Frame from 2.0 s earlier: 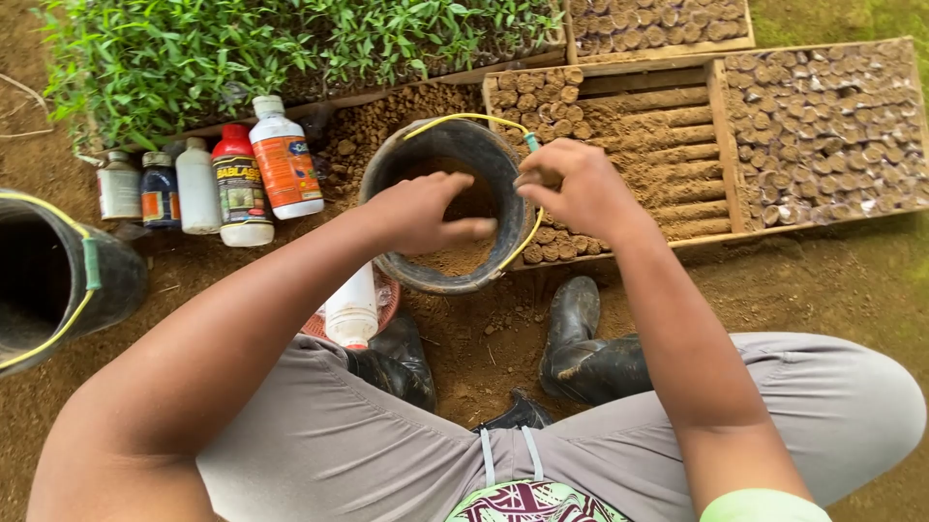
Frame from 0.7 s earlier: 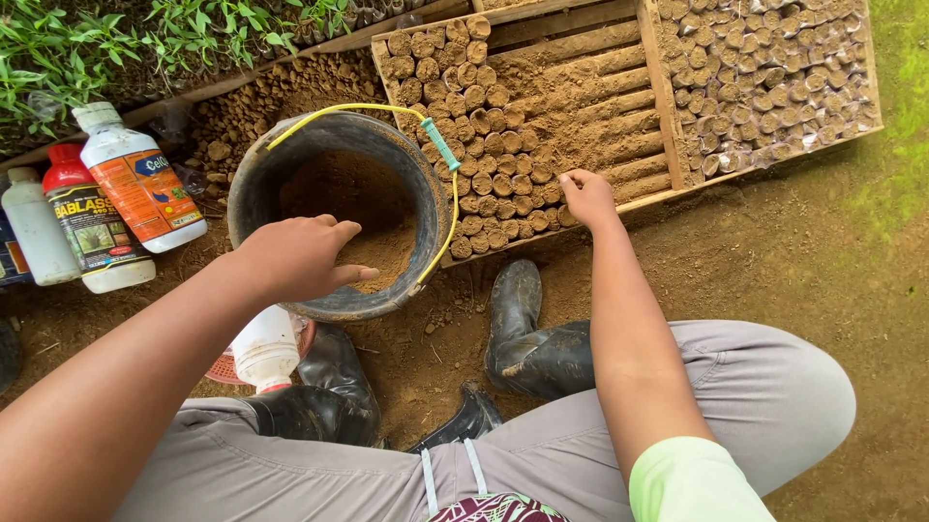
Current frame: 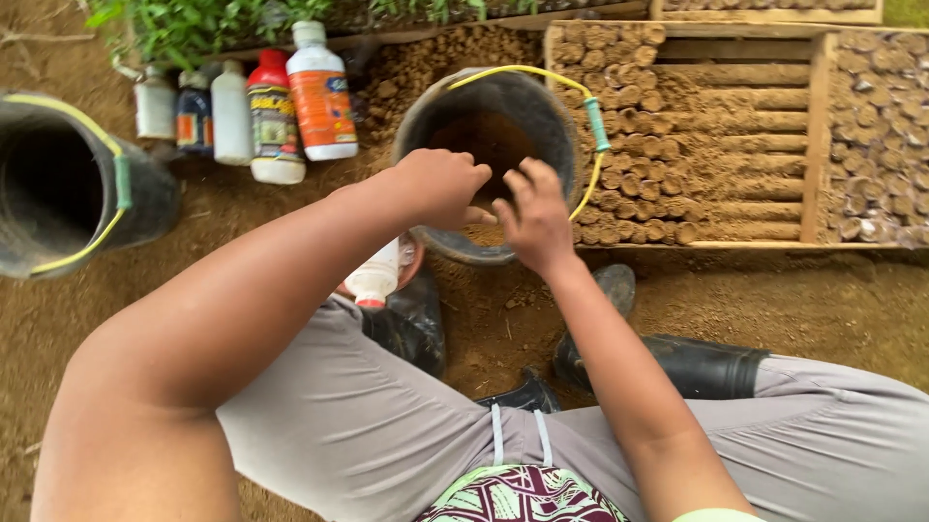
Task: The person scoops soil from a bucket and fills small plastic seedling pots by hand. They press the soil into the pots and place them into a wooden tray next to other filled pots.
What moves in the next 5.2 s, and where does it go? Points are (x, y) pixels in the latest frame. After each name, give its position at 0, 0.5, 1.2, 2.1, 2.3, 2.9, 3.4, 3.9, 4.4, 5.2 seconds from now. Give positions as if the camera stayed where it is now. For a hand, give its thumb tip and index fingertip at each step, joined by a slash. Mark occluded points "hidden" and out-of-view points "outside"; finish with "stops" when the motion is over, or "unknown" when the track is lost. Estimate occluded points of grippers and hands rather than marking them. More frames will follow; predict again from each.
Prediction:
small clear plastic seedling pot: hidden hidden (414, 257) (468, 173) (471, 180) (489, 202) (489, 207) (491, 204) (490, 205) (500, 191)
left hand: (484, 219)/(470, 180) (462, 217)/(444, 181) (461, 214)/(444, 174) (446, 174)/(470, 129) (446, 173)/(473, 135) (466, 196)/(492, 166) (468, 190)/(494, 151) (462, 181)/(489, 138) (467, 188)/(492, 142) (463, 176)/(483, 142)
right hand: (497, 200)/(507, 173) (424, 275)/(420, 263) (428, 268)/(423, 251) (497, 204)/(480, 190) (505, 195)/(492, 183) (505, 201)/(518, 177) (502, 204)/(514, 181) (504, 203)/(519, 177) (505, 204)/(518, 177) (515, 206)/(529, 175)

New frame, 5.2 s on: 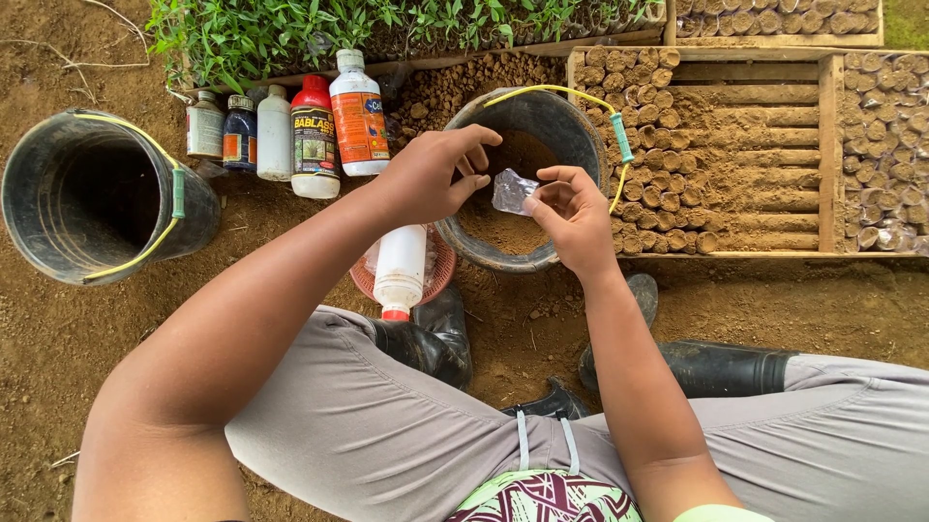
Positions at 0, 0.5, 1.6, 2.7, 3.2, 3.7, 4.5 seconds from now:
small clear plastic seedling pot: (514, 191) (505, 198) (538, 196) (512, 170) (491, 177) (487, 181) (507, 189)
left hand: (481, 175)/(499, 143) (470, 216)/(492, 203) (511, 238)/(528, 205) (491, 235)/(504, 191) (469, 225)/(486, 186) (471, 230)/(480, 193) (490, 244)/(499, 205)
right hand: (528, 205)/(540, 175) (518, 212)/(518, 175) (555, 179)/(544, 170) (524, 199)/(520, 192) (486, 237)/(490, 235) (500, 219)/(503, 210) (569, 116)/(539, 168)

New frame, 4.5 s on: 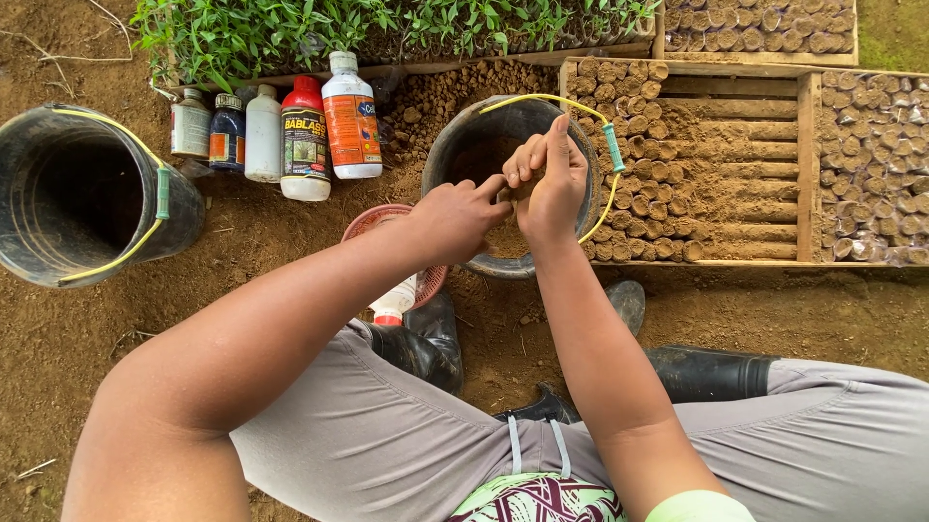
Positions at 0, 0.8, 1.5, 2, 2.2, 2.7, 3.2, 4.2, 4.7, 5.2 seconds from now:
small clear plastic seedling pot: (505, 193) (501, 190) (499, 187) (497, 190) (496, 188) (496, 191) (499, 193) (518, 196) (529, 201) (517, 187)
left hand: (487, 246)/(497, 208) (484, 242)/(494, 204) (481, 241)/(488, 205) (483, 241)/(487, 207) (480, 243)/(487, 205) (480, 244)/(486, 207) (483, 246)/(493, 208) (498, 233)/(513, 205) (520, 221)/(540, 171) (528, 211)/(533, 163)
right hand: (570, 122)/(540, 171) (512, 193)/(507, 194) (486, 241)/(493, 254) (481, 239)/(493, 231) (483, 245)/(484, 243) (576, 153)/(555, 175) (570, 121)/(535, 164) (534, 188)/(518, 179) (540, 193)/(529, 184) (533, 193)/(526, 180)

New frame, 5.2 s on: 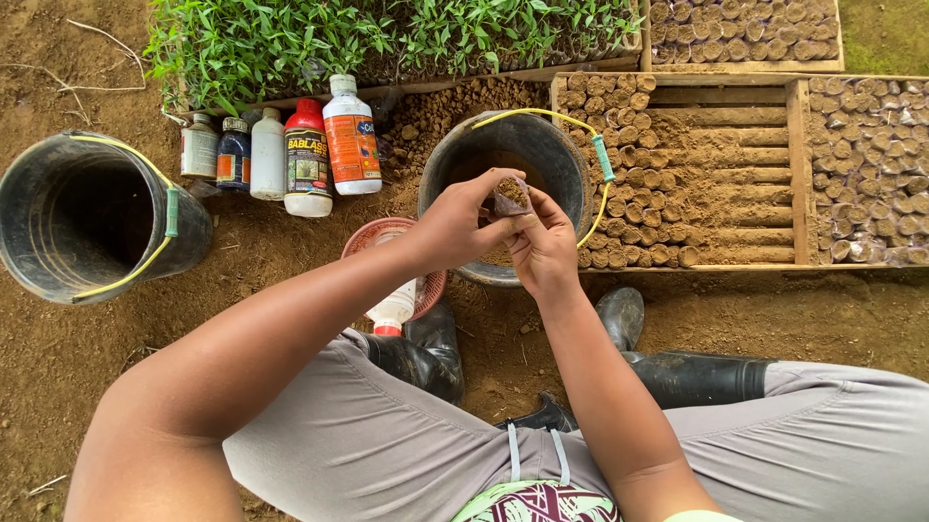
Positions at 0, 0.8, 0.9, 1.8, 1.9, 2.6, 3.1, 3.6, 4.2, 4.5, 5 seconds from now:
small clear plastic seedling pot: (509, 199) (502, 204) (504, 212) (505, 219) stops
left hand: (520, 221)/(524, 175) (516, 225)/(521, 201) (513, 238)/(520, 209) (516, 246)/(525, 219) stops
right hand: (527, 204)/(520, 192) (503, 232)/(504, 197) (500, 233)/(503, 212) (494, 247)/(498, 229) (493, 248)/(501, 232) (497, 237)/(515, 222) (496, 242)/(502, 211) (487, 253)/(488, 227) (495, 243)/(501, 222) (490, 248)/(493, 219) (496, 254)/(491, 227)

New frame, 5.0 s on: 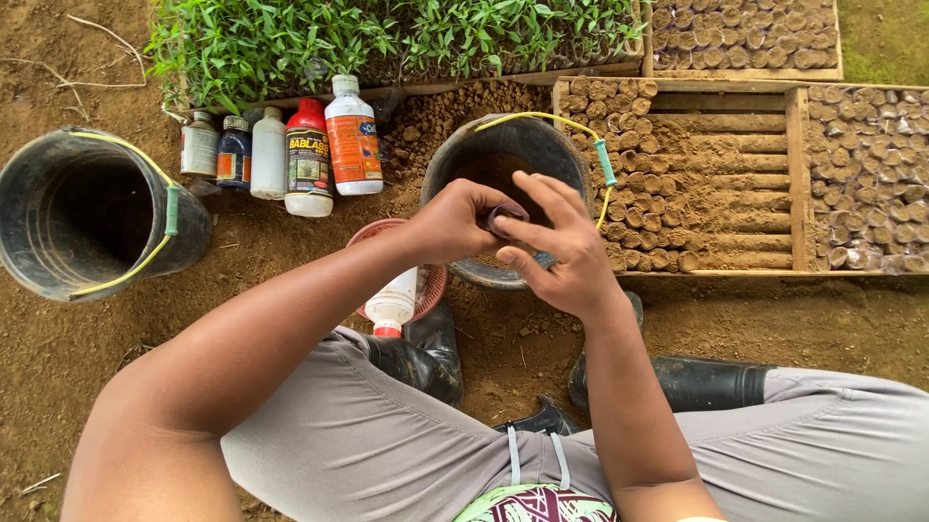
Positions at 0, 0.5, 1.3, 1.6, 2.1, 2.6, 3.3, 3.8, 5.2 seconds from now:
left hand: (515, 245)/(523, 222) (517, 249)/(523, 220) (518, 246)/(524, 217) (519, 245)/(522, 214) (514, 246)/(524, 218) (516, 245)/(523, 216) (515, 244)/(521, 203) (513, 242)/(521, 207) (516, 247)/(527, 219)
right hand: (498, 254)/(493, 226) (501, 248)/(511, 221) (493, 257)/(498, 229) (496, 251)/(503, 220) (487, 261)/(490, 221) (515, 229)/(524, 219) (477, 251)/(485, 245) (508, 215)/(508, 217) (615, 123)/(564, 174)

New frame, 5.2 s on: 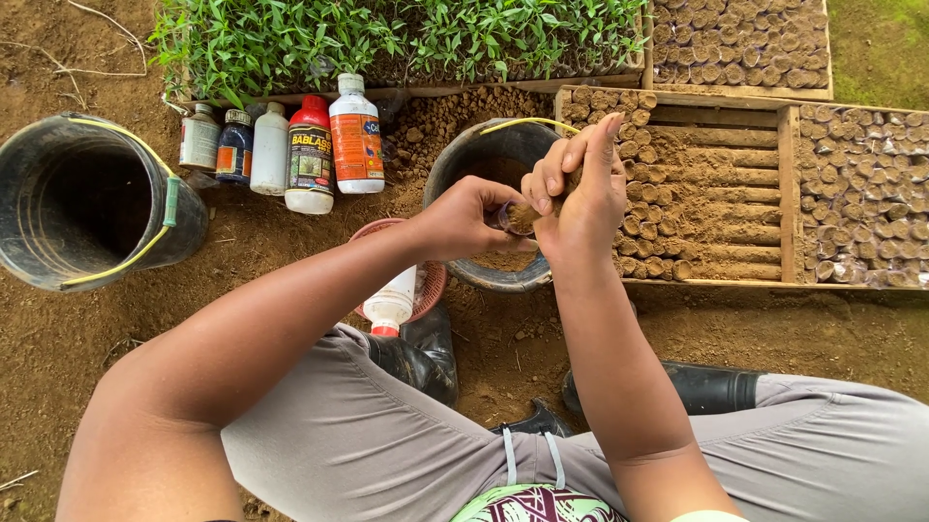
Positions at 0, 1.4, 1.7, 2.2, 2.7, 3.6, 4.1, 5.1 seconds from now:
left hand: (522, 245)/(534, 218) (524, 198)/(529, 207) (525, 216)/(530, 209) (521, 204)/(529, 206) (516, 187)/(528, 203) (491, 148)/(526, 205) (521, 195)/(527, 210) (522, 206)/(527, 211)
right hand: (629, 125)/(577, 173) (623, 161)/(592, 185) (584, 201)/(561, 216) (539, 201)/(530, 216) (564, 194)/(546, 205) (587, 126)/(544, 179) (649, 145)/(602, 172) (503, 250)/(514, 257)

